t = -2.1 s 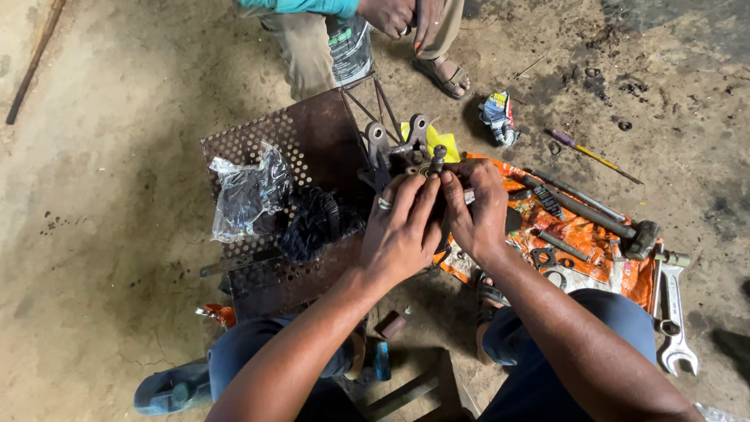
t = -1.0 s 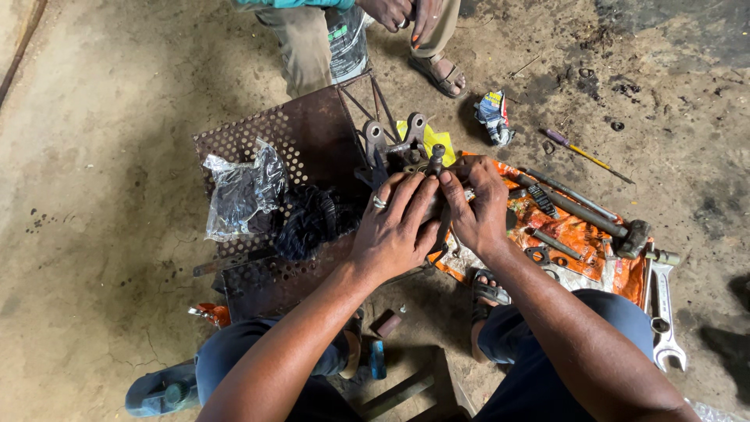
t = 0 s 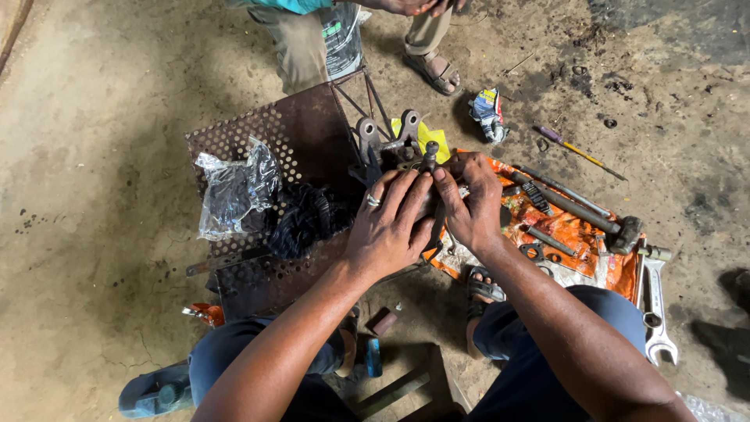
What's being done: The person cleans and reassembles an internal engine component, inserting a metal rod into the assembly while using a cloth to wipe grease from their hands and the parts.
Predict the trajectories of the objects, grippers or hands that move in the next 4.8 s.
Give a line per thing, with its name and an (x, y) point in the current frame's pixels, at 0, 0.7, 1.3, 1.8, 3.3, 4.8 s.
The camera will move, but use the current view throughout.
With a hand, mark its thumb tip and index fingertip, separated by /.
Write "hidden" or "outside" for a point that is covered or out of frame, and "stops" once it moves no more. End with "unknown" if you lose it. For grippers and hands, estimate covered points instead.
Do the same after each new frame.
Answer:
right hand: (437, 175)/(446, 173) (467, 173)/(470, 164) (436, 184)/(441, 171) (453, 170)/(480, 136) (487, 153)/(518, 102) (422, 199)/(430, 162)

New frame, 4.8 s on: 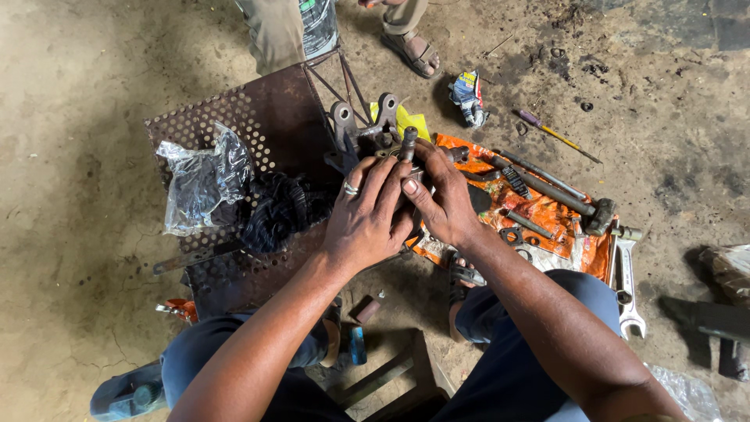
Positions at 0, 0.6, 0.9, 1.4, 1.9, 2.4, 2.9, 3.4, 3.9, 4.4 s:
cast metal gearbox housing with shaft: (396, 170) (395, 170) (396, 170) (399, 176) (395, 186) (398, 184) (397, 187) (396, 186) (401, 179) (401, 175)
left hand: (406, 209)/(402, 161) (405, 210)/(402, 161) (405, 210)/(402, 161) (410, 209)/(402, 164) (379, 195)/(371, 161) (385, 216)/(367, 208) (379, 198)/(342, 148) (380, 197)/(351, 124) (382, 191)/(371, 135) (381, 195)/(371, 136)
right hand: (404, 184)/(412, 145) (404, 183)/(411, 145) (404, 184)/(411, 145) (412, 154)/(409, 145) (413, 141)/(407, 128) (414, 135)/(420, 123) (421, 132)/(410, 112) (410, 131)/(412, 119) (493, 104)/(487, 105) (491, 118)/(487, 112)

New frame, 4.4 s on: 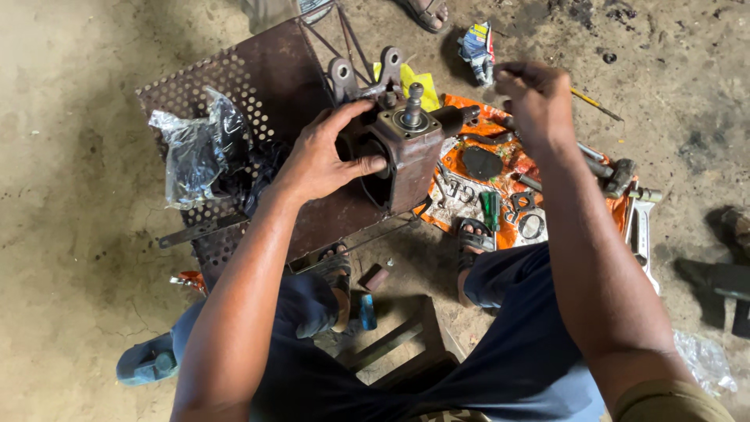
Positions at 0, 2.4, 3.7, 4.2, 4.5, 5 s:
cast metal gearbox housing with shaft: (401, 145) (399, 144) (415, 144) (414, 143) (418, 148) (423, 148)
left hand: (380, 167)/(368, 102) (399, 128)/(347, 91) (373, 137)/(346, 132) (410, 159)/(400, 113) (412, 156)/(411, 110) (415, 166)/(422, 113)
right hand: (501, 78)/(496, 72) (421, 86)/(407, 89) (462, 102)/(465, 92) (482, 76)/(466, 78) (425, 67)/(413, 76) (425, 71)/(416, 80)

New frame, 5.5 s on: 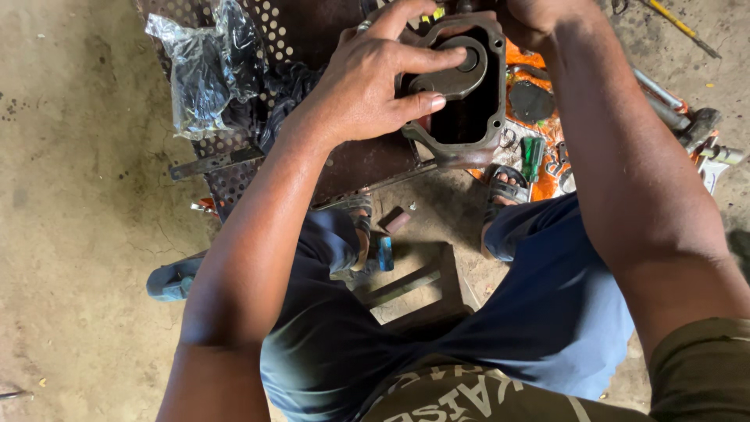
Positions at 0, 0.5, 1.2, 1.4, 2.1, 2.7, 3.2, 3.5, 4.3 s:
left hand: (438, 106)/(459, 59) (434, 101)/(462, 61) (434, 110)/(466, 83) (433, 97)/(464, 84) (429, 97)/(466, 87) (449, 109)/(467, 94) (467, 91)/(440, 35) (466, 94)/(442, 29) (468, 95)/(445, 35)
right hand: outside outside outside/(465, 1) outside outside outside outside outside outside

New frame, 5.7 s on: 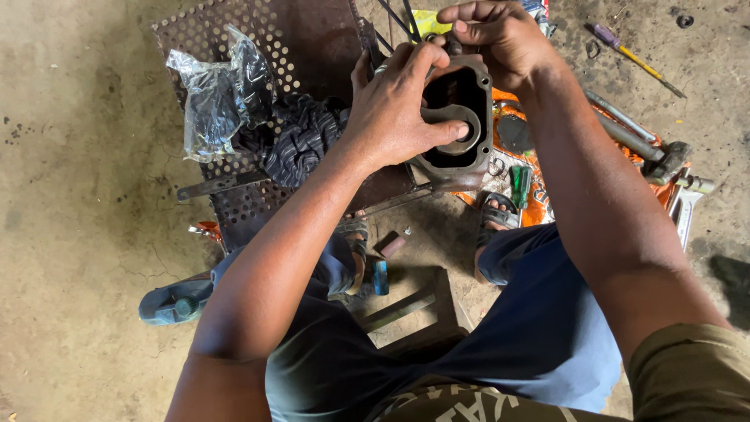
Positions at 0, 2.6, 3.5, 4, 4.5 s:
orange pump oil can: (210, 230) (222, 234) (227, 257) (191, 143) (554, 214)
left hand: (460, 128)/(442, 59) (227, 243)/(249, 255) (179, 266)/(170, 266) outside (492, 94)/(470, 127)
right hand: (454, 21)/(452, 16) (509, 151)/(525, 136) (564, 63)/(592, 38) (449, 203)/(469, 112) (615, 164)/(613, 131)

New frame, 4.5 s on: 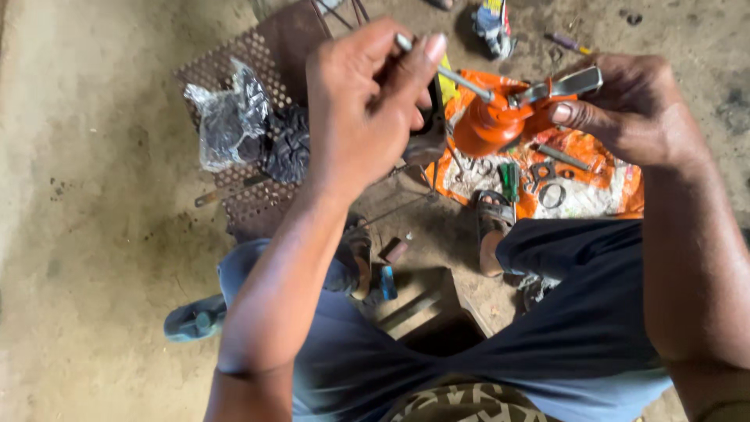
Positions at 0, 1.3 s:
orange pump oil can: (498, 117) (198, 252)
dark striped rag: (287, 143) (293, 115)
left hand: (442, 35)/(431, 67) (164, 263)/(174, 271)
right hand: (554, 113)/(549, 90) (325, 138)/(296, 114)

